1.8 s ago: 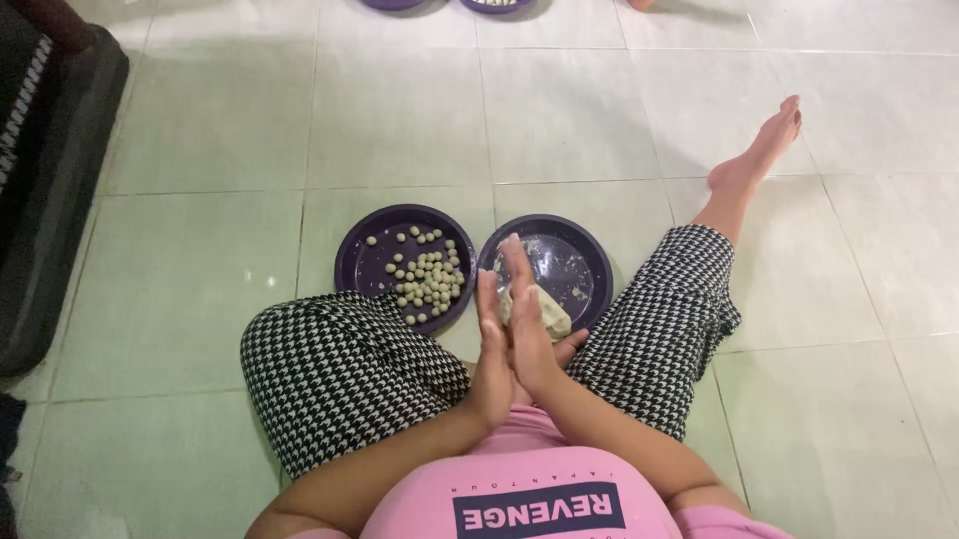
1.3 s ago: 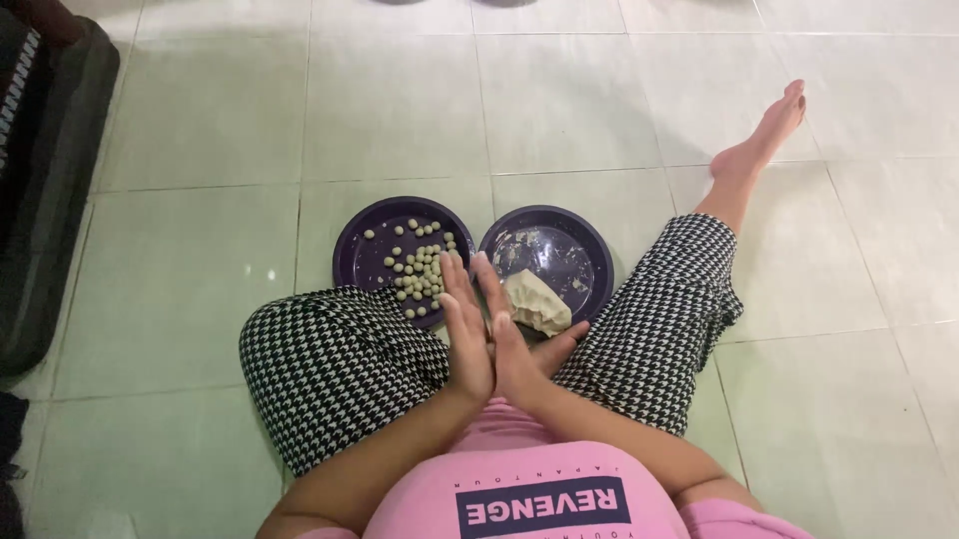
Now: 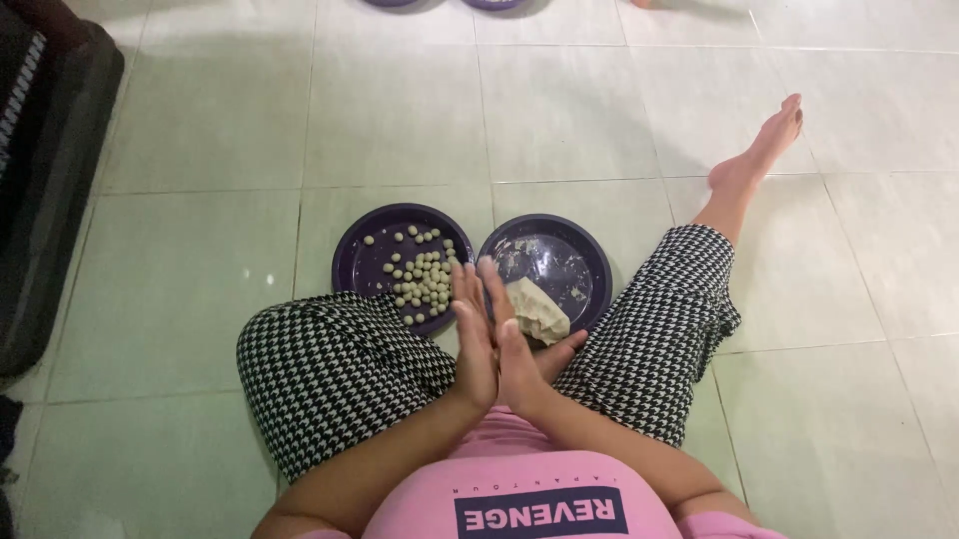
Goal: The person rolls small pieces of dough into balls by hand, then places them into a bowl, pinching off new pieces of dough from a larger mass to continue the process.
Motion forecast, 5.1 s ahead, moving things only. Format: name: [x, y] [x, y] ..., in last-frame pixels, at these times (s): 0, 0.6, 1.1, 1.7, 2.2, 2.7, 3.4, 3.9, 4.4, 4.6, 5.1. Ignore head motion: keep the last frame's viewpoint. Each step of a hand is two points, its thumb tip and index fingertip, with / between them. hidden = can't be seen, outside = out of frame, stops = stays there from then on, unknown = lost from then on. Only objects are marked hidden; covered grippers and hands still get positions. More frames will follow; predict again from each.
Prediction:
left hand: [457, 299]/[448, 263] [477, 321]/[470, 278] [455, 307]/[446, 268] [474, 314]/[465, 263] [470, 327]/[475, 266] [462, 321]/[465, 262] [448, 315]/[454, 250] [448, 315]/[465, 248] [472, 329]/[478, 262] [477, 318]/[471, 262] [500, 325]/[491, 269]
right hand: [517, 310]/[513, 255] [539, 299]/[530, 248] [532, 302]/[522, 254] [562, 316]/[525, 254] [581, 306]/[526, 243] [538, 299]/[526, 252] [572, 314]/[527, 255] [556, 299]/[539, 241] [537, 290]/[525, 242] [536, 304]/[525, 257] [527, 303]/[520, 264]

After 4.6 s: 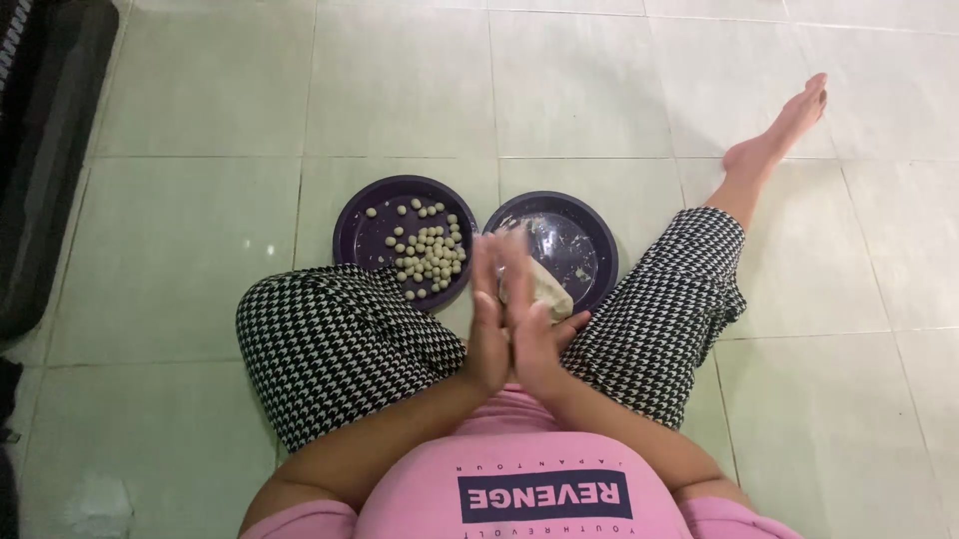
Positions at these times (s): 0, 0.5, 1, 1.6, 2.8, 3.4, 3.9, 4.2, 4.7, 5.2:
small dough ball: hidden hidden hidden hidden hidden hidden [541, 288] [506, 301] [499, 324] hidden
left hand: [480, 297]/[476, 240] [505, 305]/[496, 247] [477, 289]/[478, 239] [485, 273]/[475, 249] [519, 305]/[519, 292] [521, 294]/[519, 300] [543, 295]/[537, 287] [508, 300]/[502, 298] [495, 320]/[497, 313] [457, 281]/[471, 264]
right hand: [542, 285]/[532, 237] [532, 284]/[526, 244] [518, 296]/[515, 262] [505, 297]/[505, 271] [539, 304]/[539, 294] [531, 305]/[538, 301] [540, 296]/[544, 287] [514, 313]/[510, 299] [498, 324]/[507, 318] [491, 335]/[474, 332]

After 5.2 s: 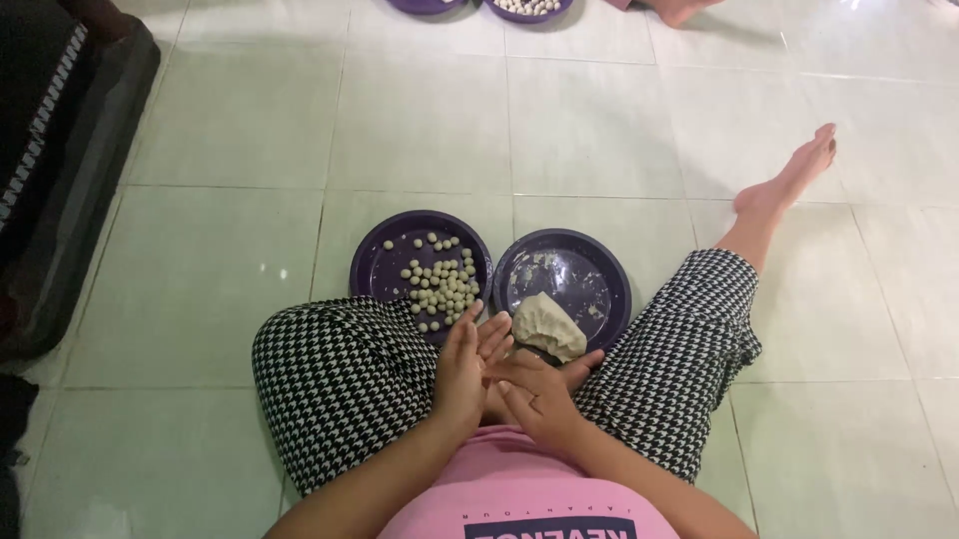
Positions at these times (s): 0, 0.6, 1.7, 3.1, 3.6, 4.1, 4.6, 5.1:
left hand: [470, 323]/[484, 305] [467, 308]/[457, 271] [497, 331]/[490, 287] [483, 317]/[482, 273] [496, 339]/[508, 287] [492, 331]/[494, 277] [509, 340]/[512, 290] [480, 336]/[486, 283]

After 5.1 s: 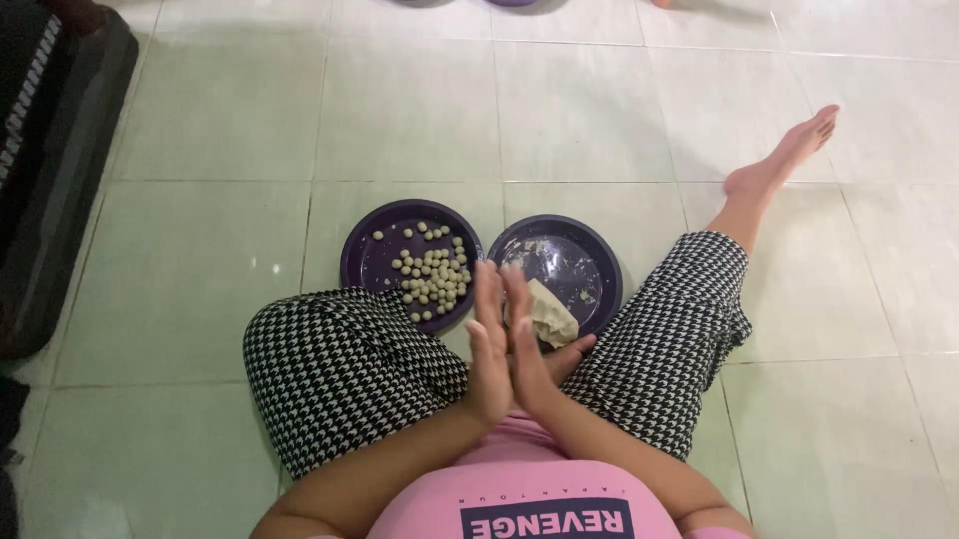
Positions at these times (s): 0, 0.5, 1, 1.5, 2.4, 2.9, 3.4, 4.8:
left hand: [472, 320]/[478, 268] [478, 315]/[483, 260] [477, 313]/[488, 267] [471, 306]/[487, 265] [487, 324]/[498, 281] [481, 297]/[487, 269] [478, 331]/[464, 302] [517, 318]/[515, 319]
right hand: [548, 327]/[528, 265] [539, 329]/[534, 268] [523, 314]/[531, 259] [516, 319]/[534, 265] [521, 307]/[537, 250] [535, 320]/[515, 285] [469, 306]/[460, 301] [523, 327]/[524, 320]

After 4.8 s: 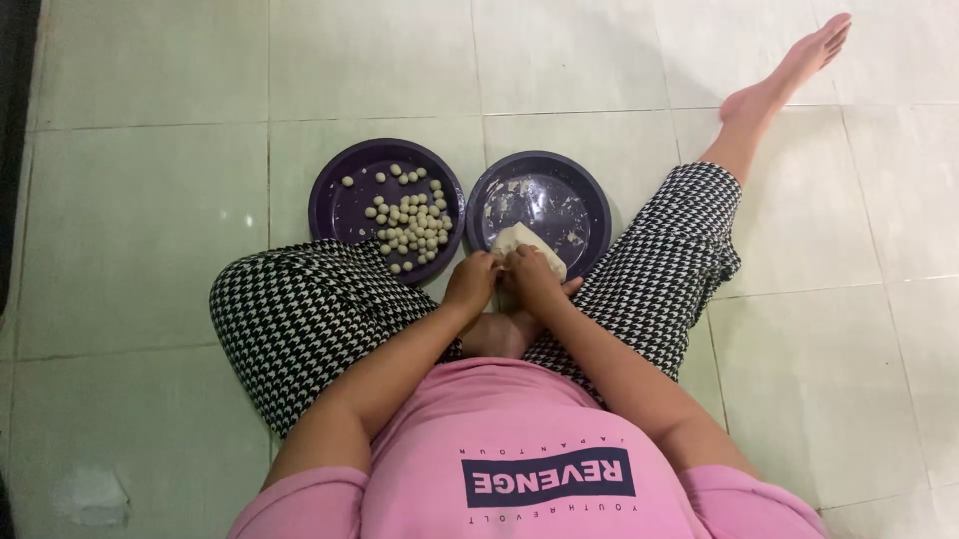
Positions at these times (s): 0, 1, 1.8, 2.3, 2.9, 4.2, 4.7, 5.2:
small dough ball: hidden [489, 284] [472, 315] [483, 316] hidden [485, 322] [494, 321] hidden
left hand: [500, 265]/[498, 266] [480, 280]/[465, 244] [453, 265]/[461, 221] [438, 289]/[429, 220] [436, 291]/[451, 222] [432, 290]/[450, 216] [459, 292]/[463, 224] [432, 292]/[446, 214]
right hand: [506, 273]/[508, 265] [487, 290]/[494, 269] [496, 268]/[501, 196] [477, 278]/[483, 211] [480, 271]/[485, 212] [480, 279]/[483, 236] [490, 274]/[490, 237] [478, 272]/[477, 240]

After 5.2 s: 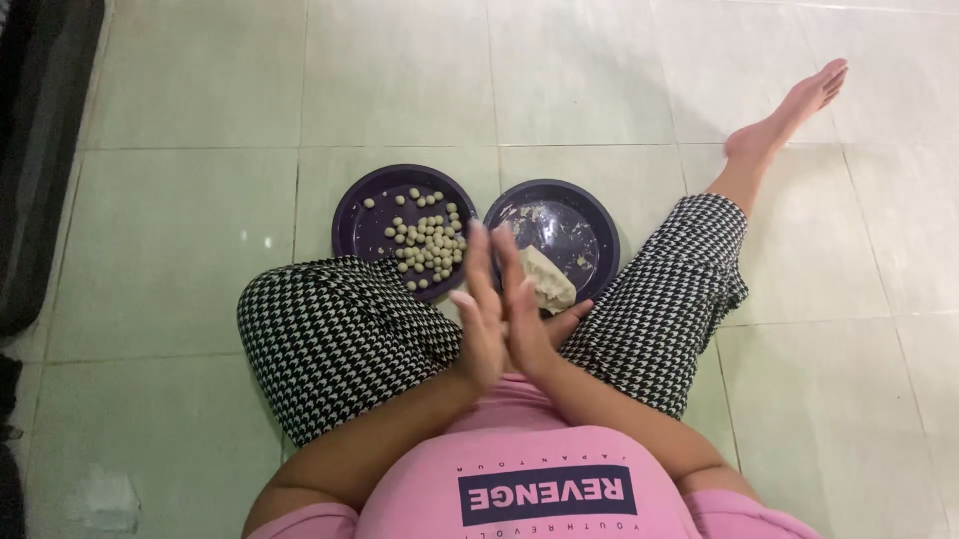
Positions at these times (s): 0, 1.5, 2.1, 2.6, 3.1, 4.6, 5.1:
right hand: [502, 283]/[502, 255] [512, 286]/[508, 270] [513, 289]/[508, 278] [513, 282]/[507, 276] [511, 291]/[505, 289] stops

